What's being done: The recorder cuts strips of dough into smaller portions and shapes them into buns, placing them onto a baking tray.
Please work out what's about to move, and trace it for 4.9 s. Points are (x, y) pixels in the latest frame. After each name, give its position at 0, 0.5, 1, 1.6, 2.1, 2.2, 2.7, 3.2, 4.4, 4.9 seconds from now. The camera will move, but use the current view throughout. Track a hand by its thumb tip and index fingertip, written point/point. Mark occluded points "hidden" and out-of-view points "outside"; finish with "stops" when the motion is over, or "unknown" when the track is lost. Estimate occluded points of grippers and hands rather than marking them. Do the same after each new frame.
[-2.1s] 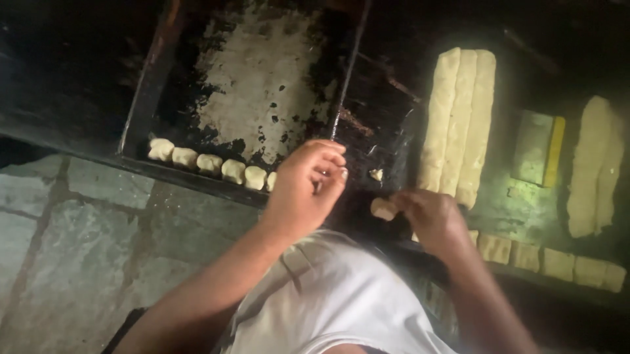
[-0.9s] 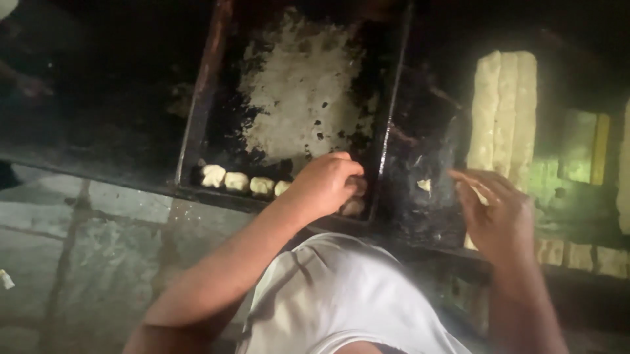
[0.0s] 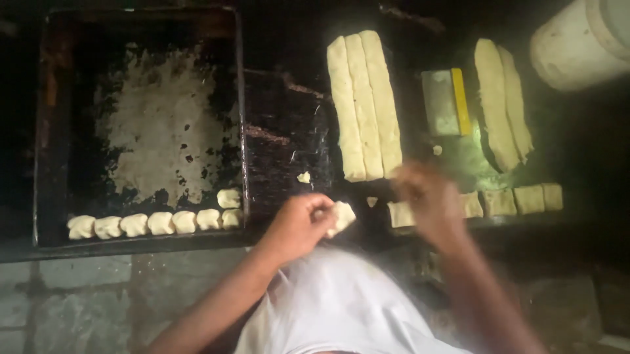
small dough piece: (340, 217) (260, 185) (262, 185) (297, 186) (324, 191) (340, 199) (335, 201) (331, 204) (339, 217) (337, 205)
tiny dough scrap: (304, 177) (304, 177) (440, 154) hidden hidden hidden hidden hidden hidden hidden
left hand: (334, 217)/(336, 214) (259, 190)/(258, 177) (263, 187)/(265, 175) (303, 189)/(303, 178) (326, 196)/(331, 180) (335, 202)/(339, 186) (331, 215)/(334, 207) (325, 204)/(327, 197) (330, 228)/(340, 211) (318, 218)/(324, 206)
right hand: (395, 183)/(394, 176) (359, 208)/(361, 199) (452, 164)/(449, 155) (537, 161)/(536, 157) (511, 213)/(511, 200) (444, 221)/(443, 208) (340, 206)/(338, 190) (345, 210)/(346, 203) (337, 215)/(339, 204) (332, 214)/(326, 200)

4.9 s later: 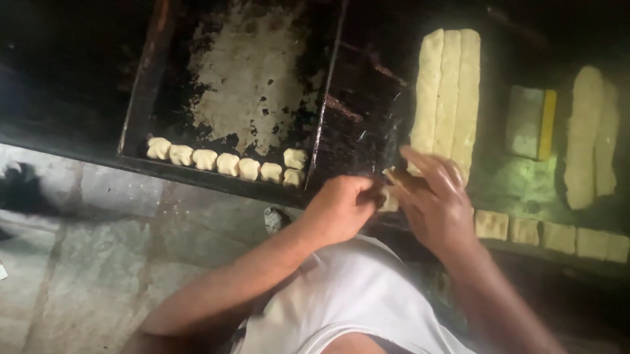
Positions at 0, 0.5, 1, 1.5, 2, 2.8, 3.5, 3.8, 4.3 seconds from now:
small dough bun: (294, 158) (294, 158) (310, 170) (308, 162) stops
small dough piece: (391, 192) (361, 187) (369, 181) (316, 136) (310, 140) (313, 140) stops
small dough piece: hidden hidden hidden (491, 227) (491, 227) (498, 236) (420, 194) (407, 189) (424, 204)
left hand: (373, 198)/(380, 188) (295, 145)/(298, 131) (310, 167)/(313, 160) (298, 131)/(298, 120) (310, 138)/(315, 130) (363, 159)/(366, 141) (401, 206)/(411, 187) (390, 197)/(391, 180) (409, 204)/(416, 192)
right hand: (391, 197)/(391, 181) (375, 183)/(375, 161) (366, 193)/(373, 166) (337, 164)/(335, 149) (407, 193)/(405, 179) (480, 240)/(486, 228) (599, 203)/(602, 198) (600, 217)/(602, 213) (434, 220)/(434, 206)

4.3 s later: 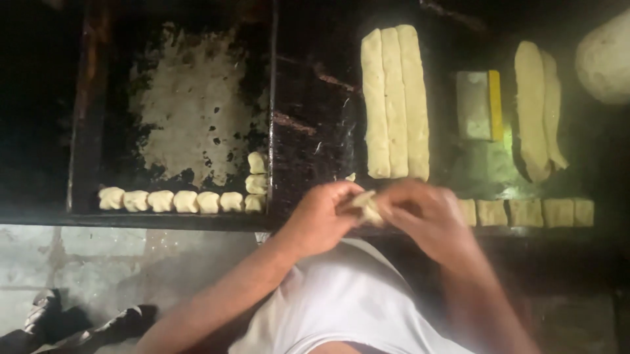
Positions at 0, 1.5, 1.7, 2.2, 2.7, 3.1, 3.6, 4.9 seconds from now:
dark baking tray with raised rim: (175, 103) (175, 103) (175, 103) (175, 103) (194, 131) (205, 90) (187, 118) (177, 115)
small dough bun: (256, 184) (256, 184) (256, 184) (248, 199) (241, 213) (254, 201) (270, 187) hidden
small dough piece: (257, 162) (257, 162) (257, 162) (257, 162) (243, 193) (269, 149) (265, 167) hidden
small dough piece: (366, 206) (362, 195) (359, 198) (343, 204) (321, 194) (287, 154) (318, 154) hidden
left hand: (357, 208)/(362, 194) (361, 200)/(372, 183) (354, 201)/(358, 189) (281, 198)/(264, 153) (240, 252)/(223, 234) (288, 187)/(268, 167) (229, 225)/(210, 209) (263, 134)/(259, 120)
right hand: (387, 217)/(384, 203) (371, 221)/(378, 202) (370, 209)/(374, 204) (362, 187)/(350, 179) (321, 197)/(320, 180) (293, 159)/(296, 139) (321, 159)/(326, 141) (415, 186)/(414, 174)

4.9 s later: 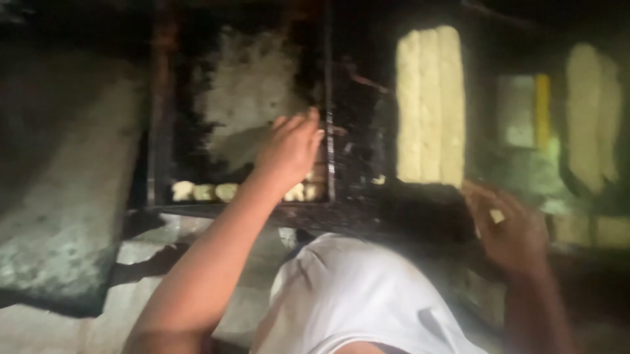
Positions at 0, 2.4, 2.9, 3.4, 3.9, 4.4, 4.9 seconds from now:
small dough piece: hidden (366, 183) (364, 187) (353, 191) (331, 124) (336, 120) (340, 115)
small dough piece: hidden hidden (548, 232) (548, 232) (548, 232) (548, 232) (594, 235)
left hand: (322, 139)/(319, 125) (357, 202)/(351, 193) (368, 199)/(377, 183) (352, 196)/(349, 187) (292, 155)/(287, 128) (332, 124)/(337, 115) (351, 118)/(354, 97)
right hand: (473, 200)/(472, 188) (369, 129)/(372, 122) (384, 218)/(373, 204) (358, 191)/(342, 165) (342, 115)/(337, 109) (440, 190)/(438, 176) (567, 230)/(576, 214)

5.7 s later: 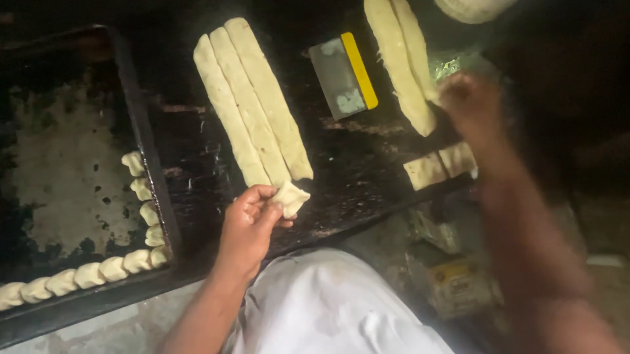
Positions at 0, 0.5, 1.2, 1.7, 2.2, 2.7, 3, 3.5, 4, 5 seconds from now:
small dough piece: (289, 200) (299, 207) (274, 215) (191, 239) (202, 227) (221, 223) (145, 221) (64, 274) (94, 256) (247, 204)
thin dough strip: (416, 47) (428, 60) (406, 57) stops
left hand: (280, 205)/(285, 194) (287, 212)/(293, 204) (290, 210)/(295, 200) (226, 214)/(243, 211) (240, 222)/(237, 218) (251, 221)/(262, 196) (168, 221)/(172, 199) (93, 254)/(91, 232) (126, 240)/(126, 228) (255, 207)/(255, 188)
right hand: (444, 95)/(442, 88) (460, 116)/(460, 110) (336, 211)/(326, 193) (238, 219)/(225, 208) (247, 200)/(239, 184) (270, 229)/(253, 229) (255, 197)/(231, 196) (268, 153)/(255, 146) unknown

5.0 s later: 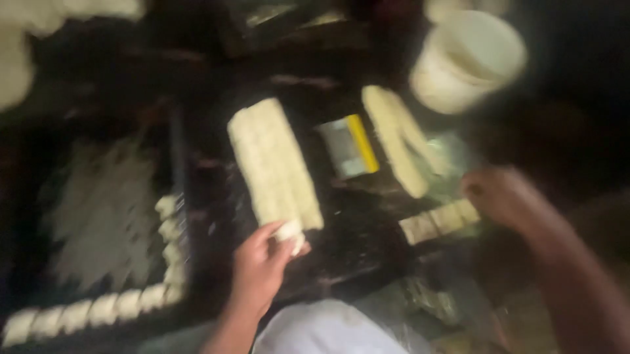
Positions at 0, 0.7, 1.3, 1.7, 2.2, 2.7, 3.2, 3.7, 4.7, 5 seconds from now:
small dough piece: (166, 206) (166, 206) (166, 206) (166, 206) (166, 206) (166, 206) (186, 198) (184, 200) (180, 204) (180, 204)
small dough piece: (289, 235) (237, 248) (249, 247) (215, 238) (162, 183) (202, 174) (179, 184) stops
small dough piece: (446, 218) (446, 218) (446, 218) (446, 218) (446, 218) (446, 218) (446, 218) (444, 198) (342, 244) (313, 235)
left hand: (293, 240)/(292, 223) (246, 251)/(253, 238) (171, 250)/(164, 221) (133, 262)/(133, 244) (164, 196)/(160, 186) (203, 171)/(204, 164) (189, 192)/(185, 191) (205, 182)/(203, 180) (338, 240)/(341, 231) (306, 250)/(300, 244)
right hand: (470, 197)/(460, 192) (265, 269)/(257, 264) (253, 236)/(251, 234) (222, 250)/(218, 224) (224, 200)/(213, 189) (310, 243)/(304, 232) (324, 241)/(319, 230) (441, 205)/(436, 192) (354, 251)/(355, 241) (323, 231)/(317, 223)

